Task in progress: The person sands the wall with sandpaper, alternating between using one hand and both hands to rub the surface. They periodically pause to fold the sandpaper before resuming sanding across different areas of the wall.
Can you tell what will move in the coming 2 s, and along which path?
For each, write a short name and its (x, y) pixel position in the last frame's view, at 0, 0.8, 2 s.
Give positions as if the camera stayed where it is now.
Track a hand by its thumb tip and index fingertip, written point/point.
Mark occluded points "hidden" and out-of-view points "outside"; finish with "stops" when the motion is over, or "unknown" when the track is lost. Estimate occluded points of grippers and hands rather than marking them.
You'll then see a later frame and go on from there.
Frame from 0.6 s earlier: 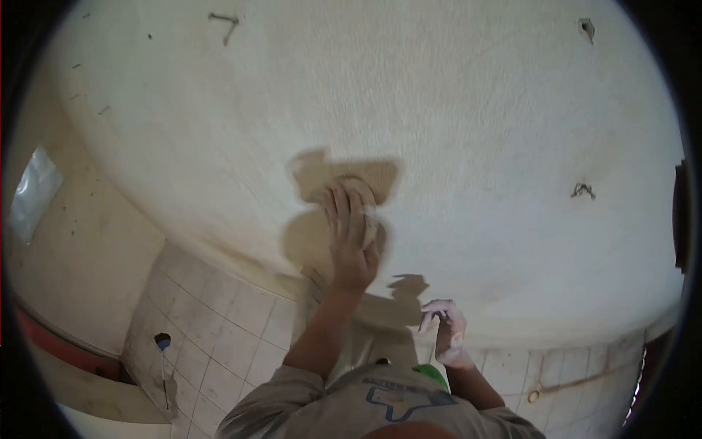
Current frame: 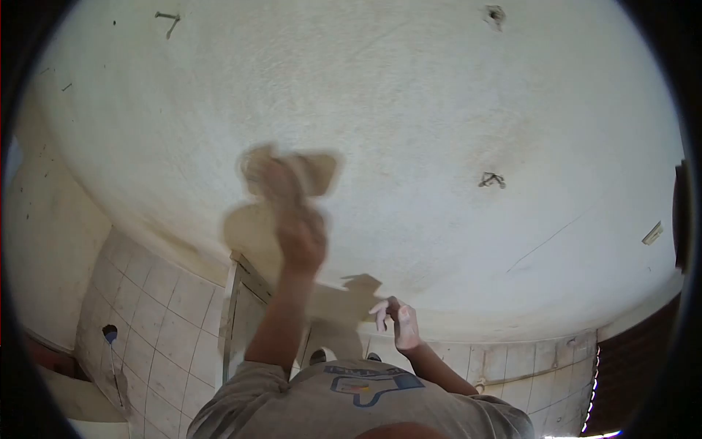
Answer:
dusty sandpaper sheet: (279, 176) (271, 138) (335, 299)
left hand: (301, 189)/(280, 156) (306, 169)/(294, 139) (318, 306)/(325, 299)
right hand: (408, 304)/(374, 310) (423, 303)/(397, 315) (345, 309)/(349, 287)

